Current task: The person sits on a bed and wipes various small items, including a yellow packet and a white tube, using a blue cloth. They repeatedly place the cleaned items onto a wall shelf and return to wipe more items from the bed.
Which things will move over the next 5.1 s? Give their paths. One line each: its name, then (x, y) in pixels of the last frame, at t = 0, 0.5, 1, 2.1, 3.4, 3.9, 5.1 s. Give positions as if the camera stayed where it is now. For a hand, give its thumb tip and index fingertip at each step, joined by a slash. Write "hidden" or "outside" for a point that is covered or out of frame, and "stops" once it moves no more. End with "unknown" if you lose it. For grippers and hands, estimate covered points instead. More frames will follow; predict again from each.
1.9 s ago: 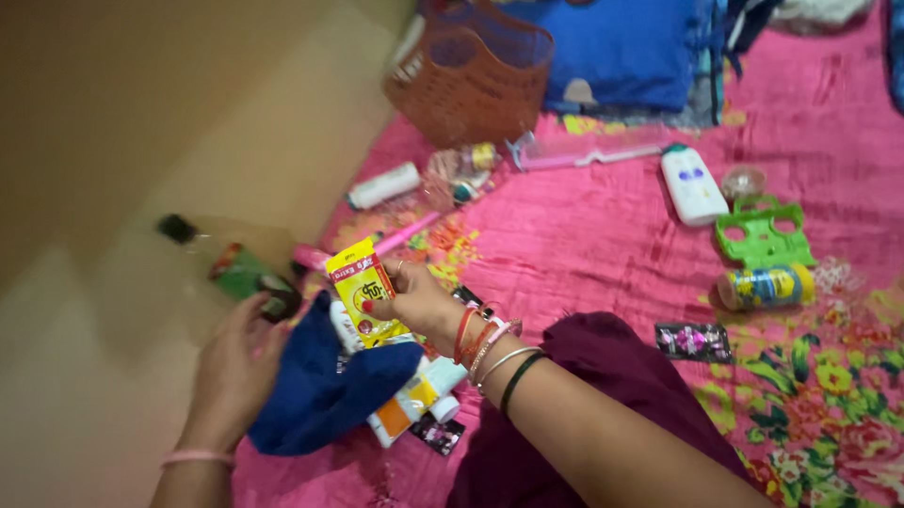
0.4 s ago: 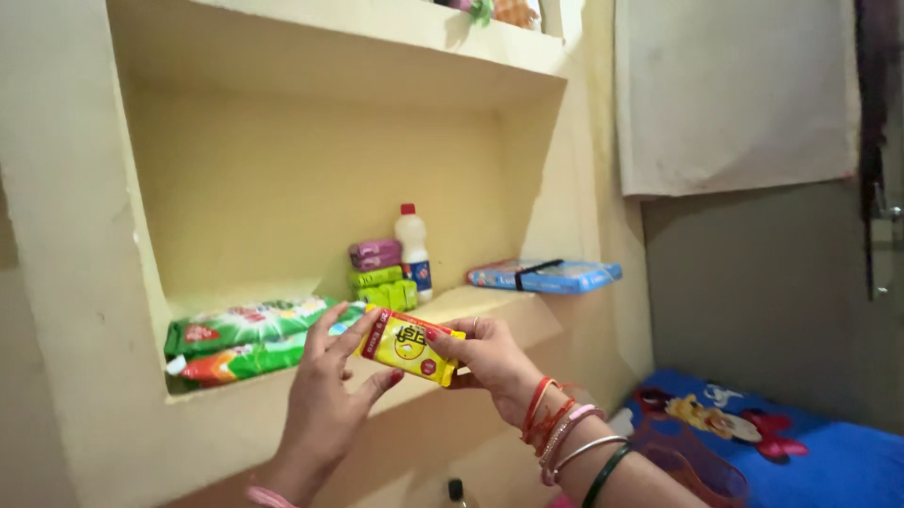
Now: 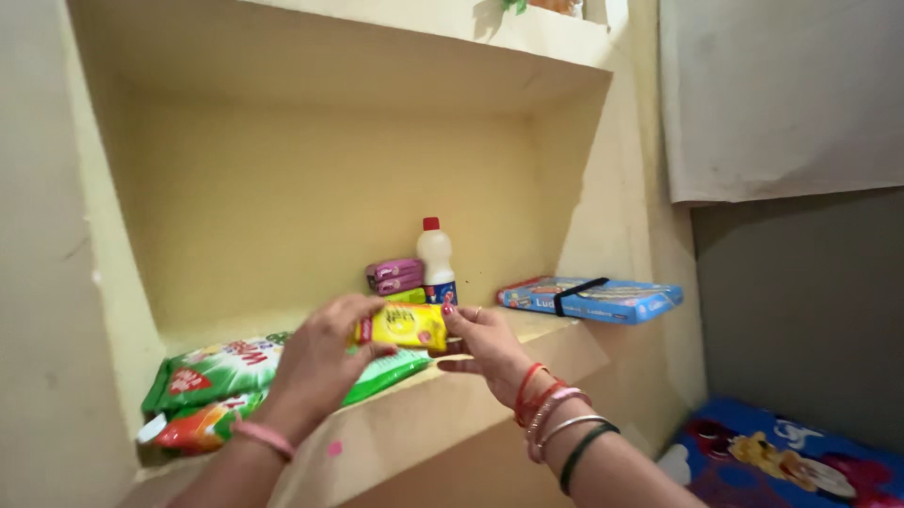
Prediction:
yellow soap packet: (405, 327) (405, 260) (398, 254) (414, 269) (428, 291) hidden hidden
left hand: (393, 348)/(378, 305) (401, 264)/(388, 249) (396, 261)/(382, 252) (402, 265)/(386, 260) (484, 411)/(466, 377) outside/(505, 491) outside
right hand: (448, 311)/(436, 323) (431, 335)/(445, 321) (421, 349)/(434, 327) (438, 355)/(446, 360) (488, 460)/(490, 426) outside outside

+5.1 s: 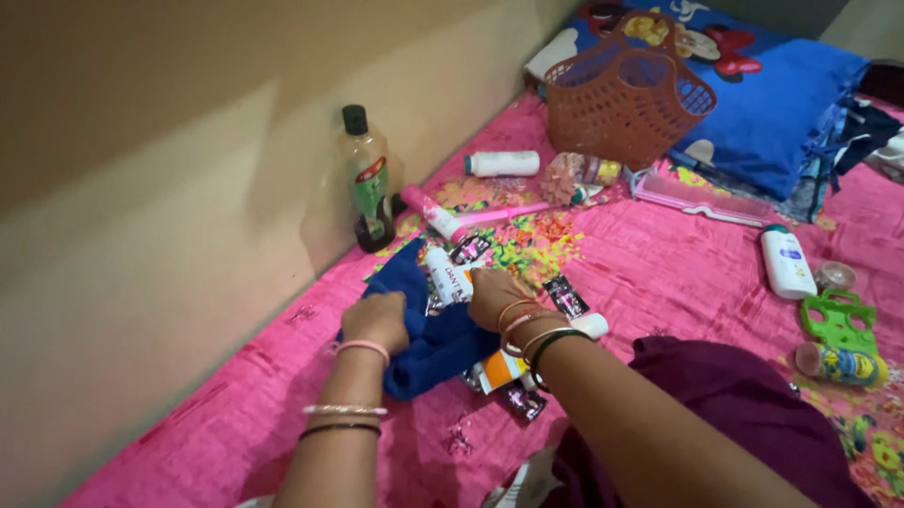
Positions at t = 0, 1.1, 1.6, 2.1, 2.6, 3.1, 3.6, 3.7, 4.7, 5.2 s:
blue cloth: (420, 327) (388, 235) (594, 255) (542, 277) (598, 280) (574, 285) (519, 279) (541, 271) (555, 269) (530, 268)
white Dant Kanti toothpaste tube: (449, 278) (486, 234) (552, 328) (521, 318) (529, 333) (518, 315) (525, 317) (527, 309) (544, 271) (533, 266)
left hand: (396, 334)/(400, 310) (347, 224)/(306, 192) (591, 295)/(570, 249) (536, 228)/(528, 220) (599, 290)/(593, 276) (561, 242)/(555, 234) (505, 231)/(491, 225) (529, 244)/(518, 229) (556, 305)/(530, 264) (531, 290)/(520, 273)
right hand: (481, 296)/(480, 288) (479, 199)/(486, 191) (558, 260)/(524, 258) (524, 259)/(499, 254) (553, 262)/(517, 266) (542, 248)/(500, 253) (527, 269)/(505, 247) (553, 244)/(517, 241) (545, 232)/(544, 227) (539, 236)/(525, 238)

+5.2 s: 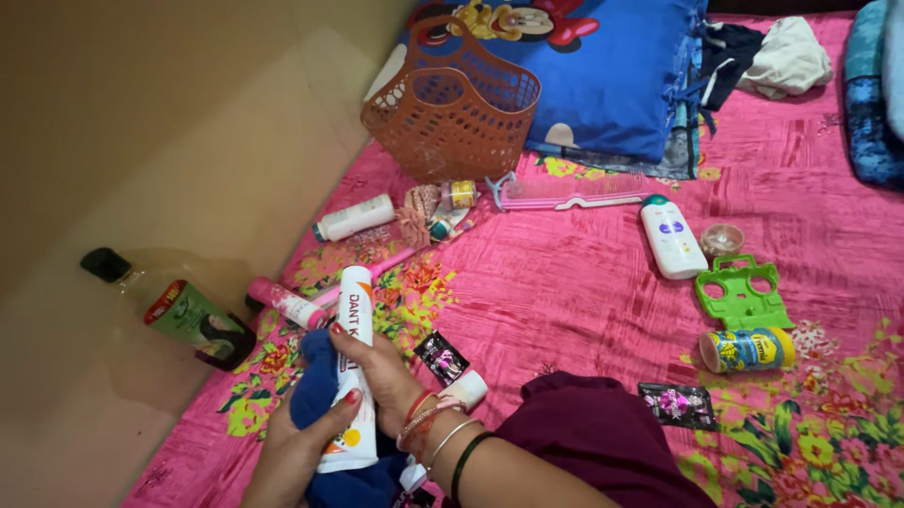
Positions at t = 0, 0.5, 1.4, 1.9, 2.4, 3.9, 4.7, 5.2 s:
blue cloth: (319, 395) (277, 411) (309, 346) (348, 377) (369, 380) (279, 392) (293, 385) (310, 370)
white Dant Kanti toothpaste tube: (353, 367) (366, 365) (369, 386) (395, 400) (367, 321) (364, 387) (335, 412) (357, 381)
left hand: (353, 403)/(346, 376) (240, 360)/(222, 364) (359, 301)/(356, 275) (395, 351)/(392, 321) (408, 360)/(404, 325) (216, 300)/(253, 309) (284, 303)/(264, 301) (361, 318)/(326, 291)
right hand: (337, 335)/(326, 340) (382, 309)/(353, 338) (361, 322)/(338, 338) (407, 324)/(369, 326) (391, 316)/(353, 321) (364, 321)/(335, 353) (315, 358)/(313, 361) (376, 315)/(325, 328)

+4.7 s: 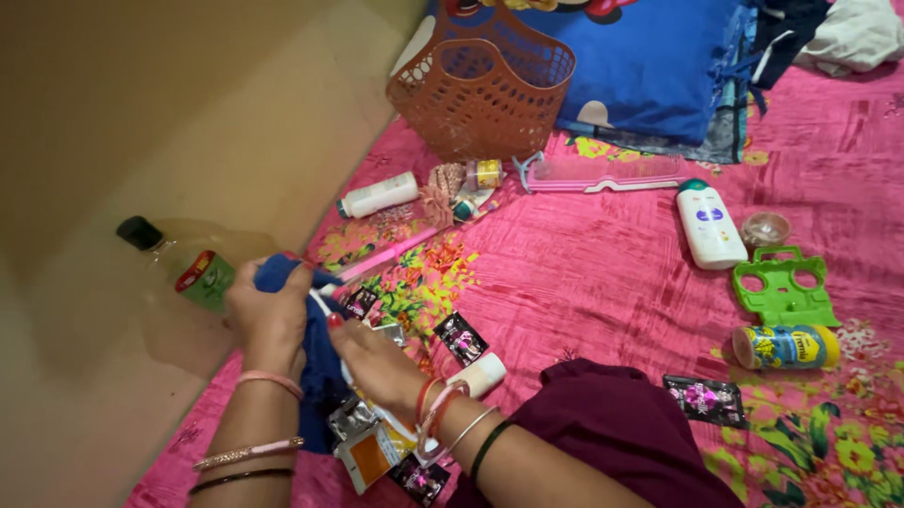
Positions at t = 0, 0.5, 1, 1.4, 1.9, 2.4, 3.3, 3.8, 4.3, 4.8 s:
blue cloth: (314, 346) (328, 332) (336, 352) (336, 351) (332, 322) (353, 353) (324, 352) (388, 309) (365, 285) (397, 351)
white Dant Kanti toothpaste tube: (353, 374) (374, 345) (374, 297) (383, 276) (366, 374) (402, 258) (395, 300) (376, 270) (400, 338) (377, 291)
left hand: (305, 267)/(286, 264) (379, 283)/(346, 255) (383, 310)/(351, 288) (399, 336)/(371, 303) (347, 260)/(336, 248) (423, 317)/(395, 290) (259, 296)/(297, 293) (429, 287)/(418, 258) (370, 232)/(358, 221) (457, 374)/(435, 333)
right hand: (334, 321)/(333, 324) (394, 281)/(345, 293) (390, 277)/(351, 296) (395, 283)/(362, 304) (360, 297)/(319, 327) (405, 272)/(379, 292) (409, 254)/(380, 277) (414, 261)/(381, 260) (389, 267)/(363, 250) (385, 265)/(353, 265)

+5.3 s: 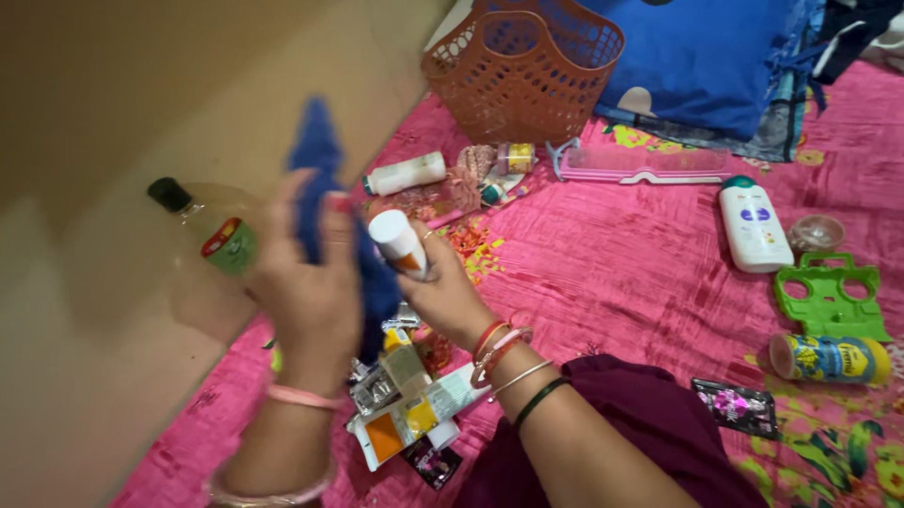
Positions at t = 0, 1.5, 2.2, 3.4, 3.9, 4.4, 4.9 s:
blue cloth: (336, 226) (368, 232) (419, 330) (438, 262) (326, 357) stops
white Dant Kanti toothpaste tube: (403, 254) (424, 272) (466, 251) (466, 305) (403, 300) hidden hidden
left hand: (345, 201)/(316, 181) (325, 165)/(344, 166) (447, 295)/(411, 278) (473, 243)/(446, 207) (329, 246)/(306, 227) unknown
right hand: (385, 274)/(385, 231) (443, 229)/(407, 244) (442, 232)/(436, 241) (462, 235)/(429, 240) (379, 247)/(374, 211) outside unknown

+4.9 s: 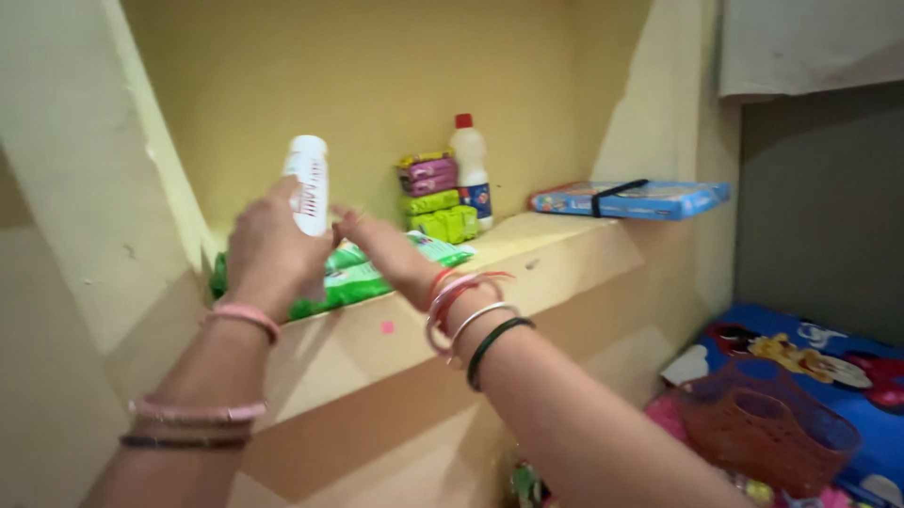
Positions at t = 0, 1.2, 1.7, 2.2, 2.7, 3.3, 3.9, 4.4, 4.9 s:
white Dant Kanti toothpaste tube: (308, 212) (240, 259) (260, 275) (242, 267) hidden hidden hidden hidden hidden
left hand: (340, 233)/(298, 188) (248, 209)/(246, 208) (259, 246)/(255, 243) (356, 272)/(349, 260) (517, 379)/(522, 362) outside outside outside outside
right hand: (341, 214)/(322, 209) (294, 308)/(317, 266) (295, 310)/(317, 267) (348, 353)/(350, 318) (551, 456)/(540, 415) outside outside outside outside

